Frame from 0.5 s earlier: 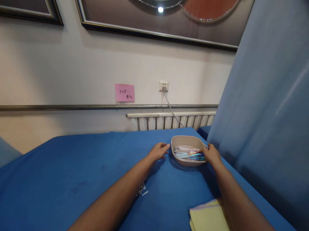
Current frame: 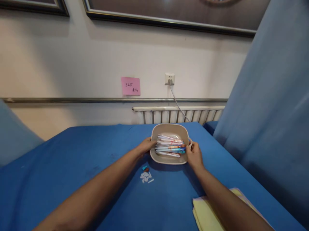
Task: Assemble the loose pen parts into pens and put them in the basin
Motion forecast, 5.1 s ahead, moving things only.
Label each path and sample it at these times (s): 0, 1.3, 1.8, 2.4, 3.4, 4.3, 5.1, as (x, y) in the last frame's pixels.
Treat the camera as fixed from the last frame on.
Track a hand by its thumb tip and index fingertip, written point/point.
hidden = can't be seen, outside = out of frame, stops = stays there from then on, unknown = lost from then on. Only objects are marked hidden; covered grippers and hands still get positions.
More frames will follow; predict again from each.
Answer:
beige plastic basin: (170, 144) (147, 147) (141, 143) (157, 137) (197, 144) stops
bunch of pastel pens: (170, 146) (140, 177) (142, 178) (146, 177) stops
left hand: (160, 143)/(160, 142) (128, 150)/(131, 140) (126, 152)/(121, 138) (135, 145)/(139, 141) (144, 162)/(146, 161) (142, 152)/(144, 151) (140, 148)/(142, 156)
right hand: (187, 146)/(187, 142) (135, 172)/(144, 162) (136, 171)/(144, 167) (171, 145)/(171, 142) (170, 148)/(170, 142) (150, 150)/(152, 153) (150, 151)/(152, 152)

